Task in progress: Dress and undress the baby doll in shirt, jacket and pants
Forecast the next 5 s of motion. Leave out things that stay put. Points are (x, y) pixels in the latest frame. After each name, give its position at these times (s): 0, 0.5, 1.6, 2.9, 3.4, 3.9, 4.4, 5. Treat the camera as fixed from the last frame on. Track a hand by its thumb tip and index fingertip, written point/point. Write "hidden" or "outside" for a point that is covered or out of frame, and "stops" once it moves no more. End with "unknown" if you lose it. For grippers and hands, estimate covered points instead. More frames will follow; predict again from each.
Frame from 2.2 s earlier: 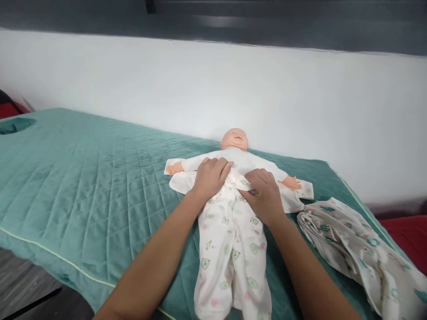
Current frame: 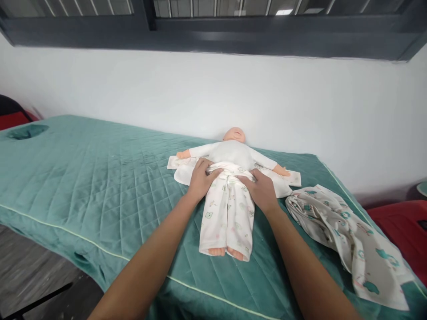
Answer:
white baby pants with pastel animal print: (228, 209) (228, 214) (228, 221) (230, 215) (227, 222) (228, 225) (228, 240) (226, 294)
left hand: (221, 168)/(216, 169) (221, 180)/(212, 188) (218, 197)/(213, 198) (223, 184)/(219, 180) (217, 207)/(213, 210) (225, 259)/(218, 206) (218, 253)/(222, 220) (193, 286)/(225, 280)
right hand: (240, 175)/(250, 182) (240, 178)/(247, 183) (238, 189)/(244, 197) (243, 203)/(244, 196) (245, 204)/(245, 202) (245, 222)/(245, 223) (243, 256)/(242, 237) (265, 298)/(248, 269)

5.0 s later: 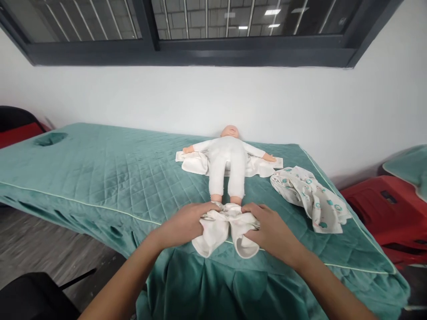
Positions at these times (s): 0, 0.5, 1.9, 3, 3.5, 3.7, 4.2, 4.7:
baby doll: (228, 153) (228, 153) hidden (227, 151) (189, 135) (168, 136) (158, 140) (158, 140)
white baby pants with pastel animal print: (225, 227) (219, 196) (236, 196) (201, 201) stops
white baby shirt with pastel print: (196, 163) (196, 163) (196, 163) (196, 163) (196, 163) (196, 163) (196, 163) (218, 161)
left hand: (205, 222)/(225, 217) (174, 193)/(211, 182) unknown
right hand: (250, 228)/(239, 214) (241, 170)/(241, 165) (279, 155)/(292, 163) (233, 135)/(245, 130) unknown

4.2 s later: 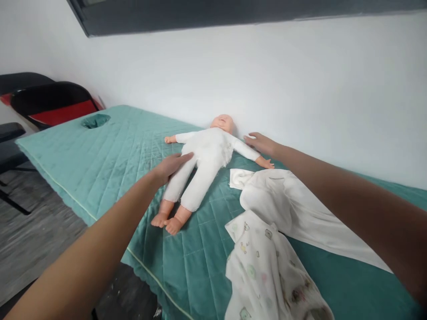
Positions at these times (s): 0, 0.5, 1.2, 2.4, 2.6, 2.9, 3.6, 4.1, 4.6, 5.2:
white baby pants with pastel animal print: (270, 271) (270, 271) outside outside outside outside outside hidden hidden hidden
white baby shirt with pastel print: (304, 206) (337, 236) hidden (47, 318) outside outside outside hidden hidden hidden
white baby jacket with teal print: outside outside outside outside outside outside outside outside outside (362, 239)
white baby pants with teal print: outside outside outside outside outside outside outside outside outside (423, 283)
left hand: (195, 153)/(193, 158) (250, 246)/(269, 240) unknown
right hand: (244, 140)/(247, 141) (336, 196)/(337, 197) unknown

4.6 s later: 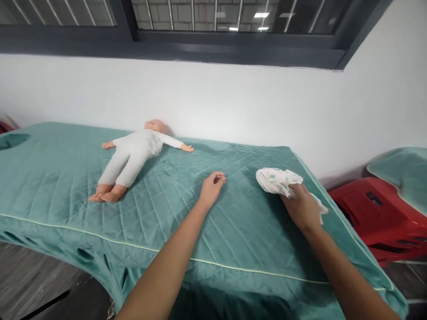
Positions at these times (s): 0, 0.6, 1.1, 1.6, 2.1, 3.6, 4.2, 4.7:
white baby jacket with teal print: (275, 180) (217, 167) (221, 171) (220, 172) (219, 174) (225, 178) (228, 179) (220, 202)
white baby pants with teal print: (297, 188) (229, 173) (231, 178) (231, 180) (232, 179) (359, 202) (303, 210) (309, 213)
left hand: (225, 177)/(226, 176) (219, 171)/(209, 157) (219, 171)/(215, 173) (211, 171)/(207, 173) (204, 168)/(202, 172) (205, 171)/(201, 167) (211, 179)/(209, 170) (230, 161)/(230, 160)
right hand: (281, 194)/(284, 188) (218, 180)/(224, 162) (220, 181)/(227, 174) (223, 178)/(229, 179) (241, 170)/(245, 174) (384, 195)/(391, 201) (304, 211)/(303, 196) (233, 174)/(225, 168)

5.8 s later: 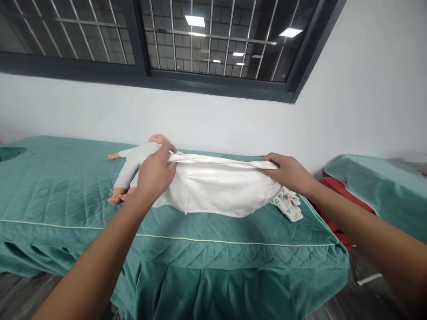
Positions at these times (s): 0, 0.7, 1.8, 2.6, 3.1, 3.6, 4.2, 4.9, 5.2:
white baby jacket with teal print: (219, 185) (217, 203) (218, 203) (220, 182) (220, 180) (221, 179) (217, 181) stops
left hand: (171, 162)/(175, 153) (201, 186)/(204, 184) (209, 184)/(200, 176) (213, 167)/(206, 162) (215, 172)/(207, 168) (213, 182)/(211, 178) (179, 169)/(175, 160) (178, 170)/(177, 169) (177, 171)/(178, 170)
right hand: (260, 167)/(261, 167) (228, 192)/(225, 186) (226, 188)/(234, 180) (226, 168)/(232, 165) (222, 178)/(228, 172) (224, 202)/(227, 190) (232, 186)/(233, 177) (255, 174)/(257, 178) (263, 170)/(263, 171)

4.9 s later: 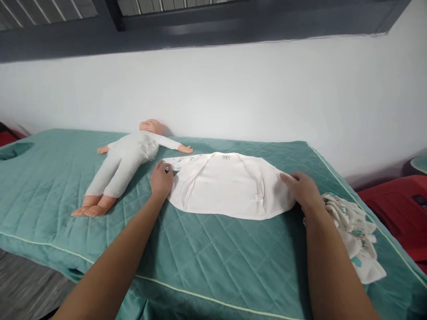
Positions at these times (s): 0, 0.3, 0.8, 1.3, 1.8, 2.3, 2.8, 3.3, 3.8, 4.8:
baby doll: (134, 148) (134, 148) (134, 148) (134, 148) (134, 148) (134, 148) (134, 148) (134, 148) (141, 146) (229, 166)
left hand: (171, 168)/(171, 165) (170, 169)/(171, 167) (168, 170)/(171, 166) (191, 200)/(194, 199) (193, 204)/(189, 215) (185, 199)/(183, 211) (150, 192)/(155, 197) (101, 166)/(103, 160) (113, 150)/(127, 153) (209, 175)/(210, 171)
right hand: (282, 174)/(285, 180) (296, 168)/(297, 170) (300, 169)/(307, 161) (226, 197)/(233, 205) (237, 198)/(243, 208) (279, 208)/(280, 207) (257, 207)/(265, 191) (155, 142)/(167, 132) (144, 123)/(165, 123) (236, 138)/(245, 135)

